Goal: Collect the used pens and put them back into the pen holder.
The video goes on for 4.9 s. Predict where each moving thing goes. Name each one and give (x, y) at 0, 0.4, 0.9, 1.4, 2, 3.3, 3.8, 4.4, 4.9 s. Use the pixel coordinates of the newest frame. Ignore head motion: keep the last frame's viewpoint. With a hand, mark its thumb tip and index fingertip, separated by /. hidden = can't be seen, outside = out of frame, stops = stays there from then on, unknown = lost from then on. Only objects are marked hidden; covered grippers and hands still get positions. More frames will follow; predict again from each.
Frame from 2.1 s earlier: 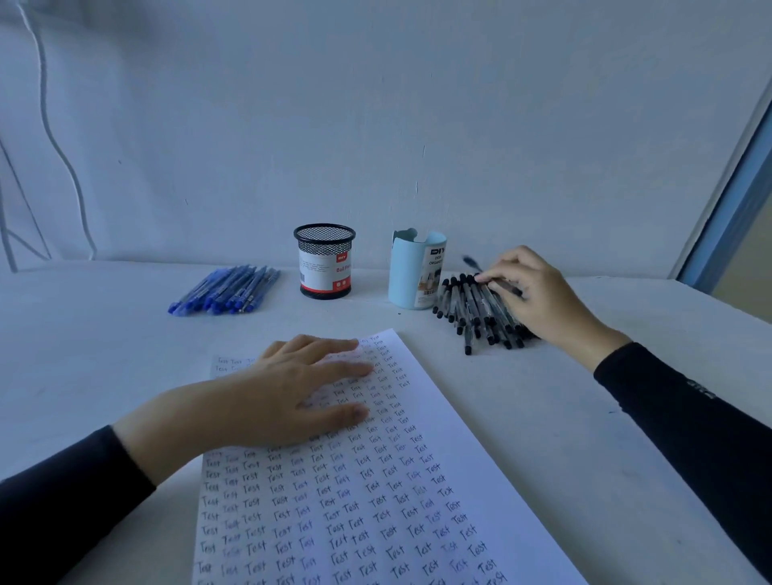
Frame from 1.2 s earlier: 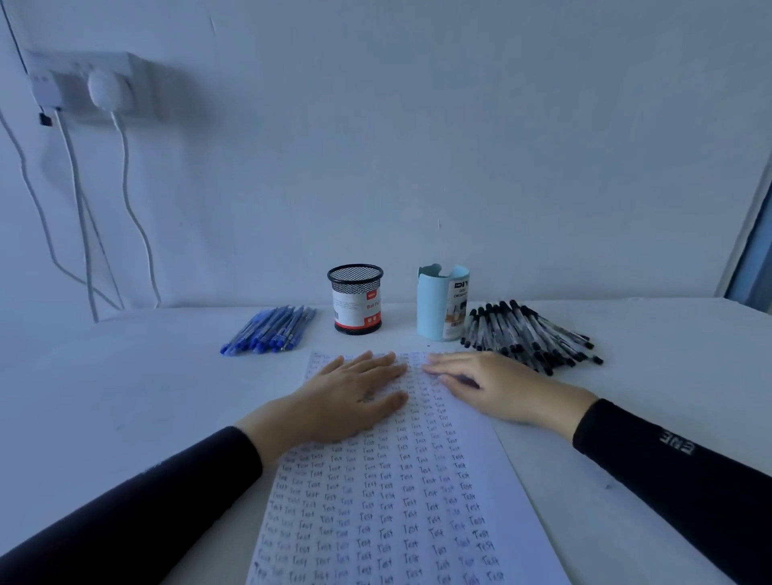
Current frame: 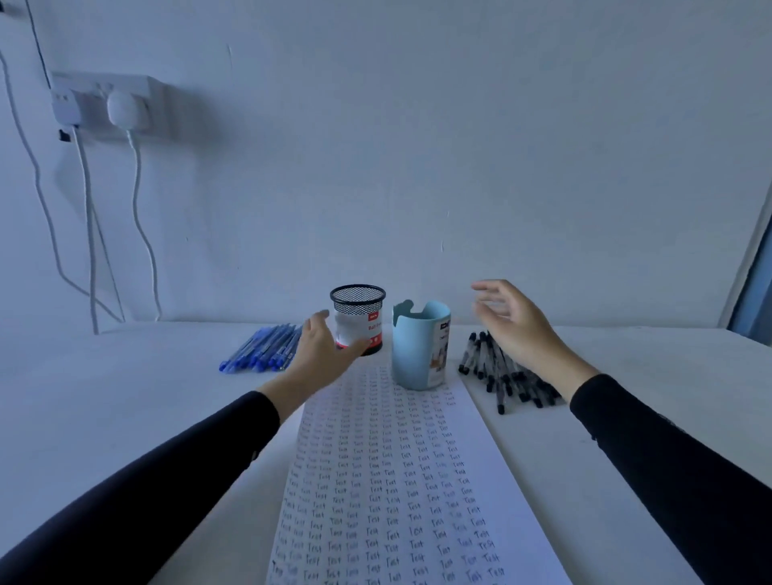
black mesh pen holder: (358, 320) (357, 314) (391, 368) (411, 397) (410, 397) (410, 400) (394, 389) stops
small bunch of black pens: hidden hidden hidden (535, 352) (564, 341) (389, 347) (374, 340) stops
left hand: (365, 340)/(325, 311) (371, 314)/(338, 299) (396, 374)/(370, 342) (410, 415)/(392, 364) (410, 410)/(394, 364) (409, 416)/(392, 364) (393, 399)/(378, 353) stops
right hand: (474, 302)/(469, 286) (536, 332)/(534, 329) (504, 350)/(559, 348) (532, 362)/(558, 361) (569, 342)/(561, 340) (477, 425)/(489, 422) (443, 393)/(479, 395) (472, 371)/(474, 372) (490, 380)/(449, 384)

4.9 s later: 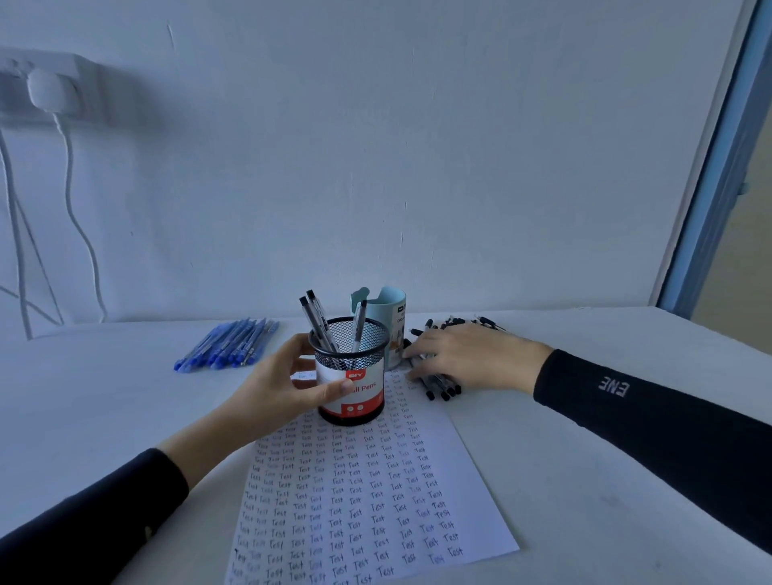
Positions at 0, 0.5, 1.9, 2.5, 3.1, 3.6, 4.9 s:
small bunch of black pens: (432, 374) (418, 381) (352, 326) (352, 324) hidden hidden hidden
bunch of black pens: hidden hidden (488, 355) (502, 342) (401, 279) (363, 322) (359, 319)
right hand: (449, 363)/(411, 369) (426, 374)/(406, 379) (458, 348)/(481, 344) (470, 338)/(479, 344) (390, 302)/(369, 312) (394, 271)/(342, 288) (508, 345)/(511, 347)

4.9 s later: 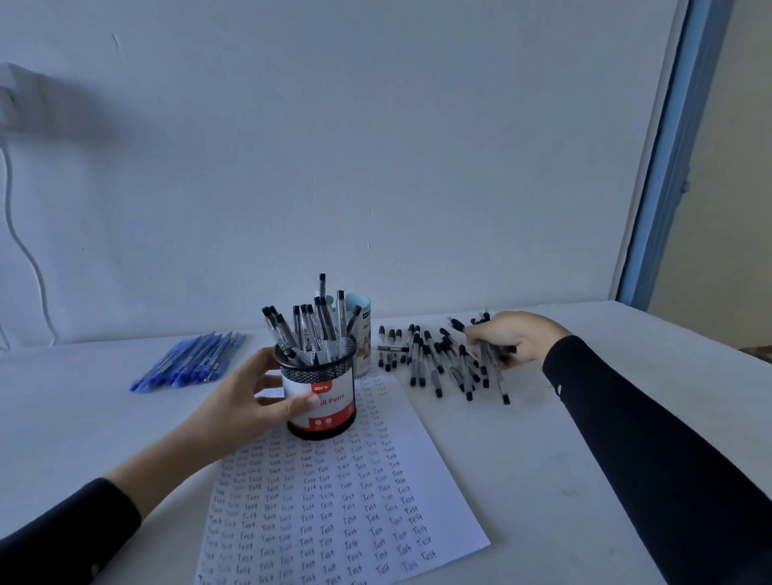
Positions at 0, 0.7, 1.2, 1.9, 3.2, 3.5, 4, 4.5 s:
bunch of black pens: (486, 350) (385, 298) (337, 334) (340, 331) (313, 336) hidden hidden hidden
black pen: hidden hidden hidden (268, 531) (268, 531) (268, 531) (284, 355) (322, 327)
left hand: (317, 401)/(305, 352) (316, 402)/(306, 354) (315, 402)/(306, 357) (315, 420)/(310, 353) (281, 351)/(291, 360) (287, 431)/(245, 474) (282, 370)/(279, 384) (301, 311)/(351, 320)
right hand: (474, 346)/(476, 348) (393, 281)/(386, 296) (343, 258)/(326, 280) (388, 306)/(384, 270) (347, 301)/(368, 340) (295, 344)/(307, 368) (325, 331)/(341, 336) (454, 330)/(454, 345)

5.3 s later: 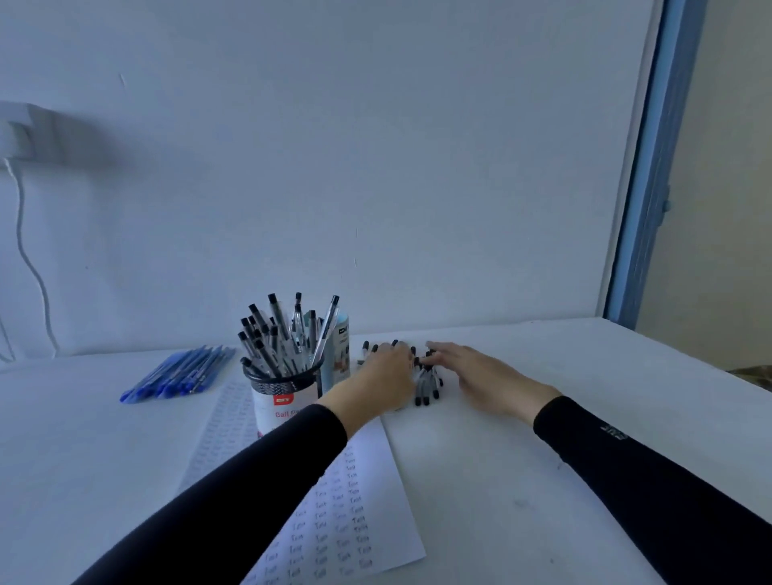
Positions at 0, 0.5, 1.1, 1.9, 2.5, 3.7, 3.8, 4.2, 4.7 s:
bunch of black pens: (398, 368) (399, 378) (391, 396) (408, 386) (423, 362) (405, 310) (404, 317) (391, 335) (393, 366)
bunch of black pens: (428, 376) (431, 380) (433, 388) (444, 385) (454, 383) (503, 293) (498, 291) (462, 351) (463, 353)
left hand: (403, 367)/(405, 357) (417, 392)/(394, 365) (403, 402)/(376, 385) (418, 375)/(441, 379) (433, 399)/(449, 372) (427, 285)/(424, 306) (434, 286)/(430, 308) (416, 326)/(407, 334) (409, 340)/(411, 366)
right hand: (476, 371)/(423, 354) (452, 379)/(425, 371) (439, 390)/(424, 377) (447, 394)/(437, 383) (453, 390)/(463, 391) (478, 301)/(469, 286) (474, 306)/(460, 293) (436, 344)/(436, 365) (441, 326)/(440, 351)

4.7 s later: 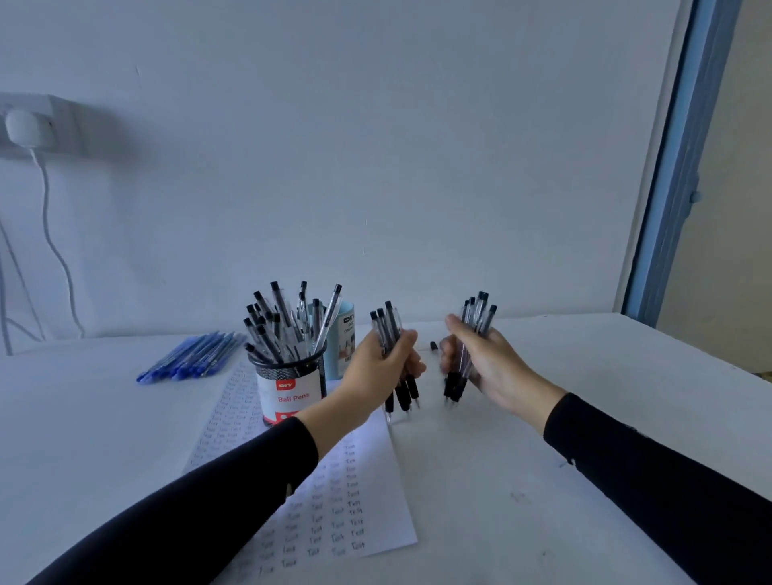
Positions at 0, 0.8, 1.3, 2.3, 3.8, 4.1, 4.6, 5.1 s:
black mesh pen holder: (291, 386) (291, 386) (291, 386) (291, 386) (272, 403) (272, 401) (268, 399) (272, 389)
bunch of black pens: (394, 356) (241, 291) (261, 302) (271, 312) hidden hidden hidden hidden
bunch of black pens: (467, 345) (315, 282) (309, 300) (311, 308) hidden hidden hidden hidden
black pen: hidden hidden hidden (351, 351) (351, 351) (351, 351) (369, 349) (352, 264)
left hand: (412, 331)/(413, 356) (252, 261)/(218, 226) (273, 281)/(259, 251) (310, 348)/(263, 289) (319, 345)/(310, 315) (304, 360)/(286, 299) (265, 355)/(291, 332) (294, 378)/(280, 339)
right hand: (445, 318)/(443, 342) (284, 244)/(289, 275) (273, 278)/(310, 241) (300, 248)/(291, 229) (271, 417)/(279, 357) (272, 416)/(278, 365) (371, 347)/(379, 349) (389, 227)/(380, 224)

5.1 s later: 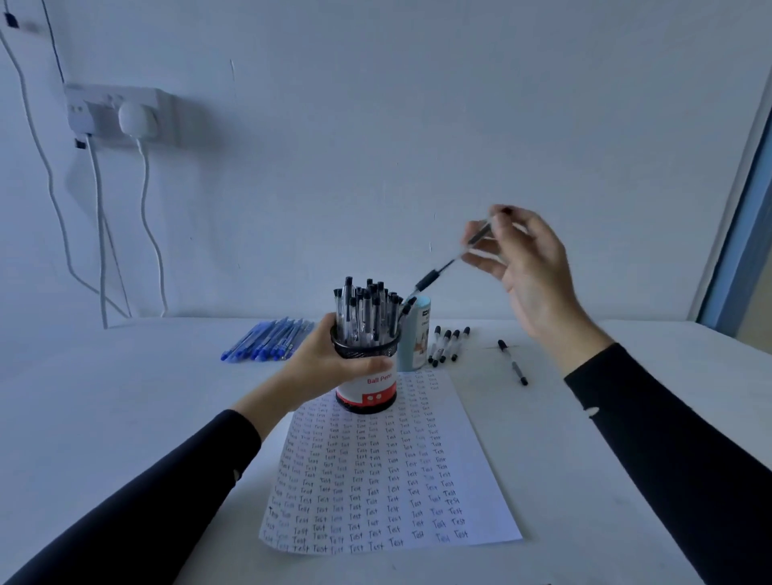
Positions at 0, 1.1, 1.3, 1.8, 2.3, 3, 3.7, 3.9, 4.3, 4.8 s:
black mesh pen holder: (365, 375) (366, 371) (365, 373) (365, 374) (369, 374) (370, 374) (369, 373) (369, 374) (372, 376) (384, 373)
small bunch of black pens: (448, 346) (445, 353) (453, 355) (485, 255) (418, 257) (382, 298) (381, 284) (373, 285) hidden hidden
black pen: hidden hidden hidden (500, 344) (457, 480) (457, 480) (440, 272) (397, 290) hidden hidden
left hand: (389, 365)/(365, 327) (389, 368)/(367, 324) (387, 368)/(367, 322) (388, 347)/(362, 303) (412, 356)/(347, 276) (390, 324)/(343, 281) (388, 290)/(352, 263) (409, 318)/(353, 268) (407, 331)/(329, 287) (419, 328)/(336, 276)
right hand: (496, 221)/(485, 218) (475, 346)/(419, 333) (468, 344)/(435, 344) (473, 249)/(462, 261) (406, 264)/(393, 269) (435, 355)/(423, 332) (443, 262)/(441, 254) (396, 269)/(389, 297) (403, 289)/(420, 297) (357, 382)/(382, 338)

